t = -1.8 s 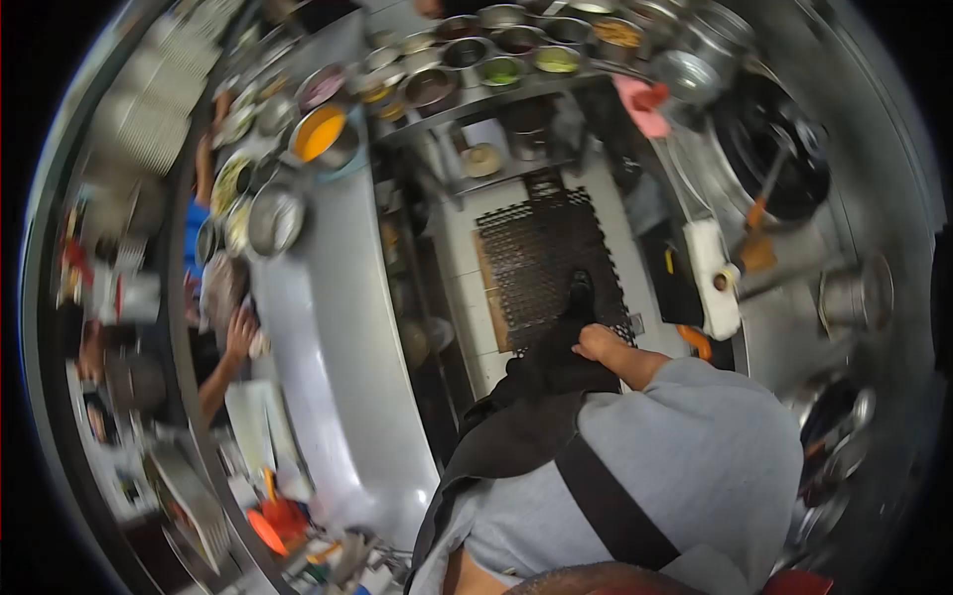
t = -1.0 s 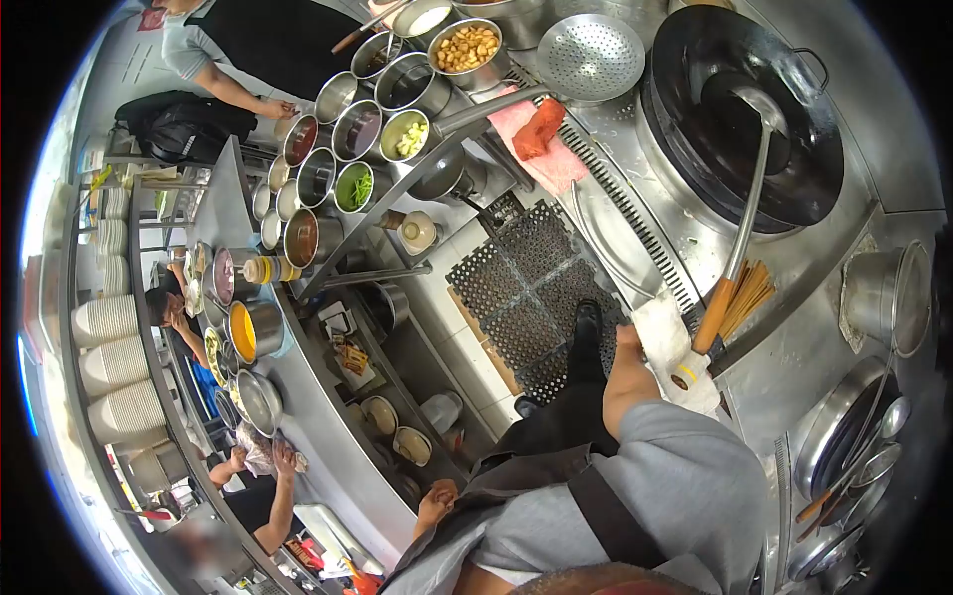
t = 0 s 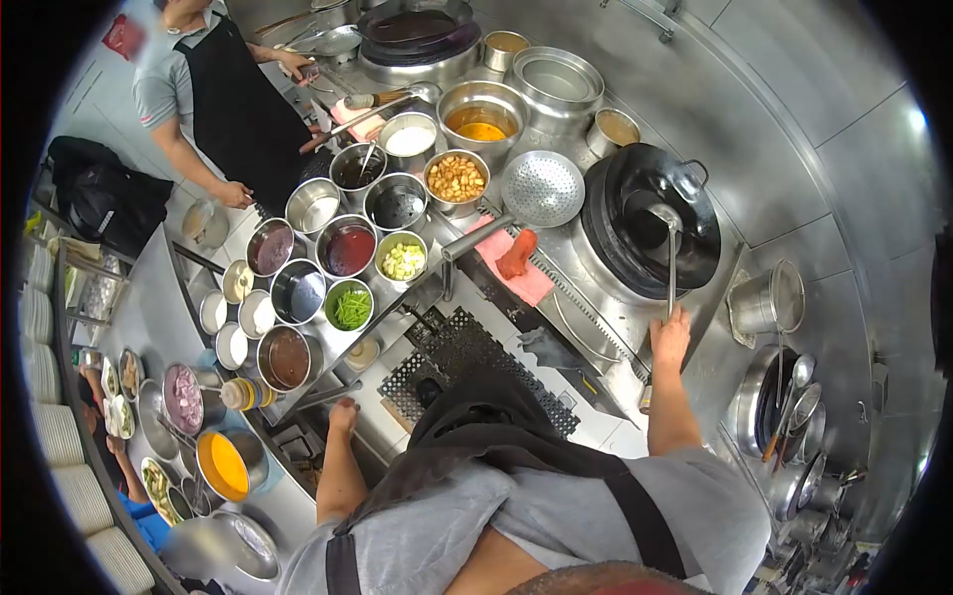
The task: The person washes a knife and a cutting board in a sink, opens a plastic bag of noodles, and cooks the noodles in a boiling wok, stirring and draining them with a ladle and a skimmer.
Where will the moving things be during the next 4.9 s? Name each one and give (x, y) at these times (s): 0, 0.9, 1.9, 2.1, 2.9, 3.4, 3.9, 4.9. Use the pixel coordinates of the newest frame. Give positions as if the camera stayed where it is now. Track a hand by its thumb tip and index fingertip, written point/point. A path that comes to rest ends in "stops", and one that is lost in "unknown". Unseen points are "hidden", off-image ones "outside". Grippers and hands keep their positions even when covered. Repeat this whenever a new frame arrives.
long steel ladle with wooden handle: (673, 271) (610, 106) (674, 199) (709, 254) (668, 379) hidden hidden hidden
left hand: (355, 403)/(354, 399) (373, 342)/(372, 344) (361, 388)/(362, 384) (369, 402)/(367, 395) (479, 501)/(468, 495) (472, 549)/(469, 550) outside outside/(477, 591)
right hand: (662, 314)/(675, 303) (614, 132)/(617, 131) (676, 219)/(672, 220) (701, 301)/(703, 300) (654, 420)/(653, 407) outside outside outside

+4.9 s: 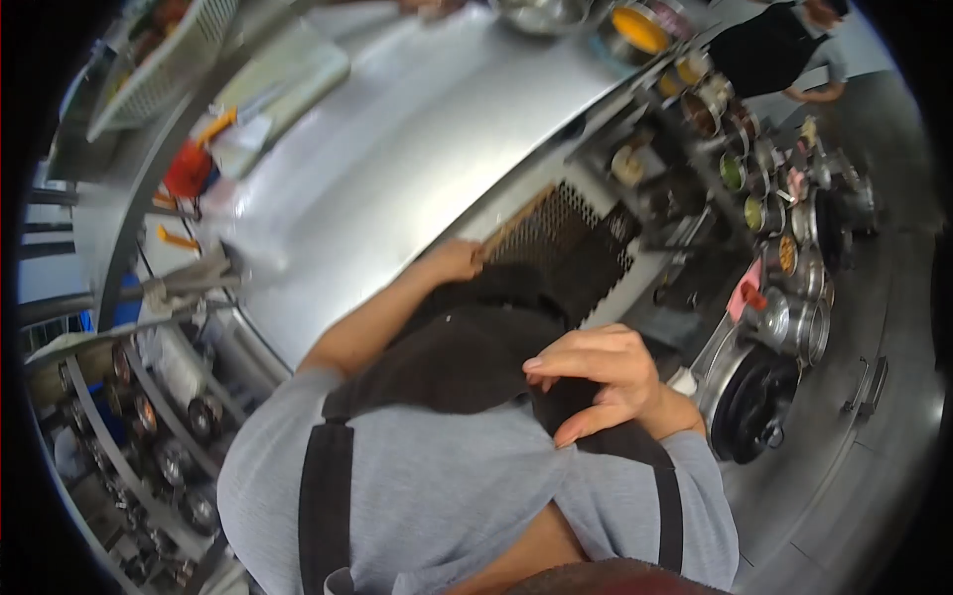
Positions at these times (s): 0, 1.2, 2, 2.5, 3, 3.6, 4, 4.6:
pale green-white towel: hidden (199, 586) (194, 549) (215, 549) (227, 569) (226, 574) (223, 574) (210, 569)
left hand: (478, 265)/(482, 247) (380, 485)/(378, 482) (216, 592)/(203, 577) outside/(189, 591) outside outside outside outside
right hand: (555, 438)/(533, 363) (506, 408)/(507, 396) outside/(200, 594) (227, 594)/(221, 590) (225, 588)/(216, 572) outside/(233, 585) outside outside

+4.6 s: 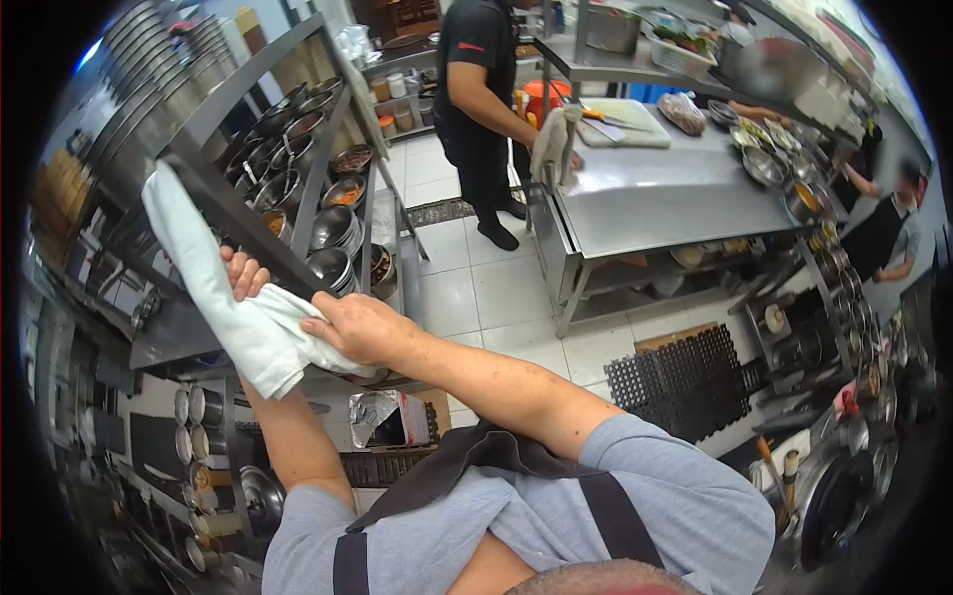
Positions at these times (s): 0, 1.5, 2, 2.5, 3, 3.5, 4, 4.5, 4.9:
pale green-white towel: (235, 309) (259, 470) hidden hidden hidden hidden hidden hidden hidden
left hand: (209, 258)/(226, 247) (411, 406)/(412, 411) (385, 284)/(385, 291) (405, 240)/(405, 246) (406, 194)/(405, 199) (411, 155)/(411, 158) (411, 113)/(412, 116) (349, 0)/outside outside
right hand: (307, 322)/(329, 310) (539, 305)/(545, 305) (479, 173)/(482, 175) (481, 151)/(484, 153) (481, 132)/(485, 135) (483, 112)/(487, 114) (468, 111)/(472, 114) outside outside

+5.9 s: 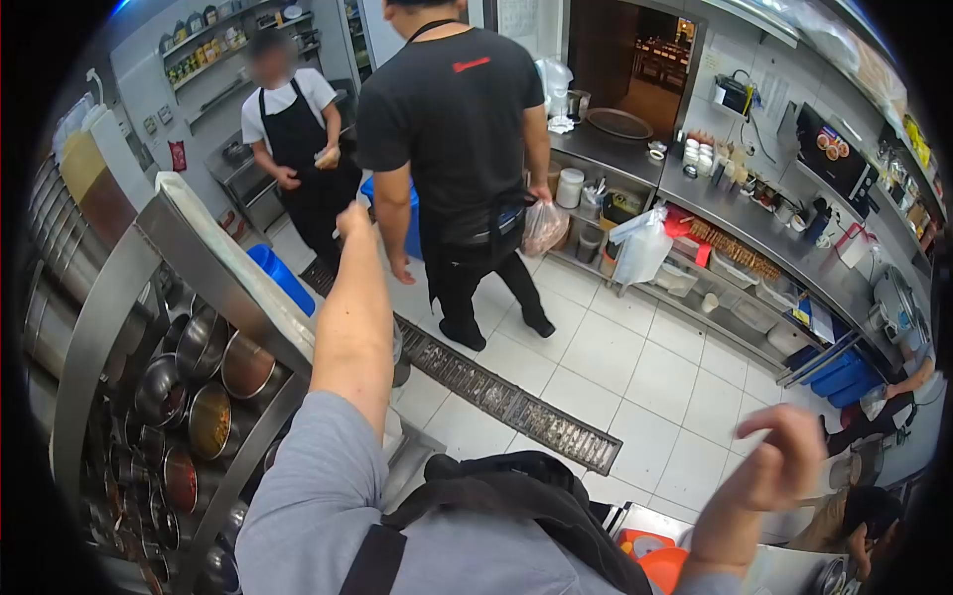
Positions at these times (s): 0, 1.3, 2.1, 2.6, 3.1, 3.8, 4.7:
bundle of yellow noodles: hidden (430, 324) (445, 472) (456, 541) outside outside hidden
small clear plastic bag: hidden (413, 321) (414, 493) (421, 570) outside hidden hidden
left hand: (356, 200)/(363, 205) (421, 314)/(425, 316) (411, 574)/(413, 568) (431, 577)/(429, 564) unknown
right hand: (759, 445)/(776, 404) (509, 571)/(516, 571) outside outside unknown

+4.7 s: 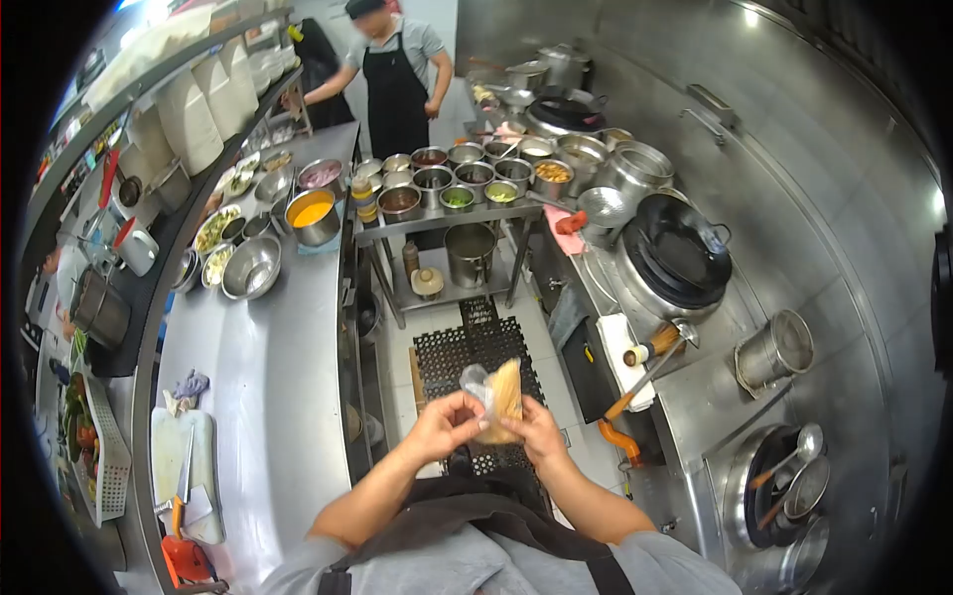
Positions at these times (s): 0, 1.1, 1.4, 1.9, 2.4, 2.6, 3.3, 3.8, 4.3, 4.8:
bundle of yellow noodles: (503, 402) (626, 234) (634, 197) (600, 215) (600, 215) (600, 215) hidden hidden hidden hidden
small clear plastic bag: (491, 399) (608, 184) (613, 161) (612, 150) (613, 215) (585, 320) (519, 494) outside outside outside
left hand: (486, 421)/(483, 413) (571, 199)/(571, 197) (540, 187)/(541, 187) (533, 155)/(535, 153) (595, 223)/(618, 220) (574, 300)/(582, 304) (531, 479)/(531, 473) outside outside outside
right hand: (503, 419)/(508, 392) (635, 185)/(631, 186) (631, 156)/(632, 162) (623, 146)/(626, 153) (620, 204)/(621, 210) (595, 300)/(613, 311) (503, 501)/(505, 508) outside outside outside

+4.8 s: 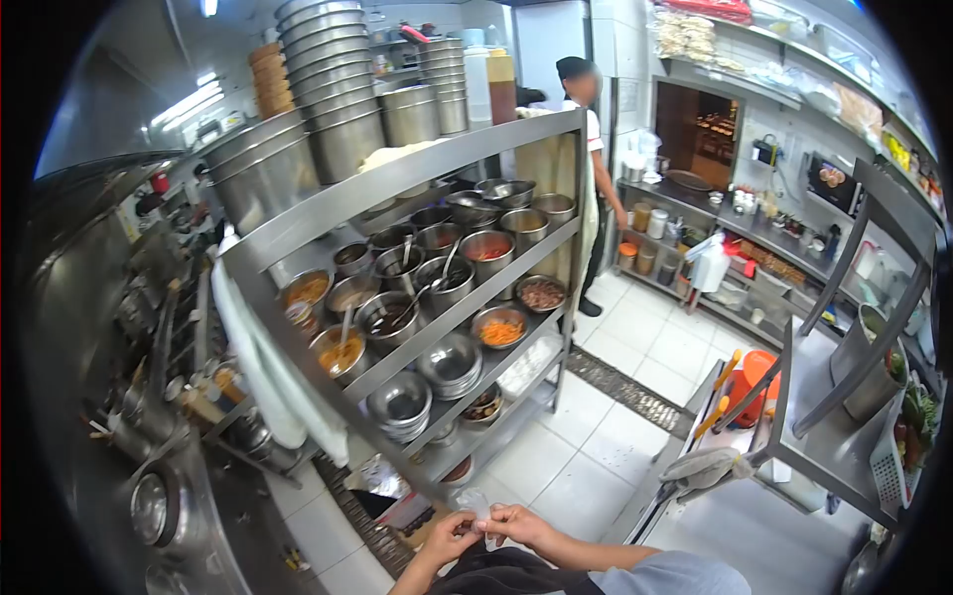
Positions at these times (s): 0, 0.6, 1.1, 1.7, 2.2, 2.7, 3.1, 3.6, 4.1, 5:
small clear plastic bag: (474, 509) (524, 403) (593, 352) (647, 312) (685, 284) (643, 281) (554, 266) hidden hidden hidden
left hand: (480, 530)/(477, 517) (518, 396)/(524, 388) (587, 348)/(590, 344) (641, 312)/(643, 307) (681, 274)/(680, 277) (636, 276)/(633, 276) (554, 269)/(555, 275) (608, 319)/(606, 323) (613, 325)/(609, 327) (627, 346)/(622, 349)
right hand: (480, 518)/(479, 527) (531, 395)/(527, 410) (596, 354)/(595, 351) (647, 308)/(641, 317) (689, 285)/(688, 287) (686, 294)/(687, 295) (693, 326)/(693, 331) (686, 297)/(687, 300) (700, 336)/(701, 340) (695, 360)/(696, 365)

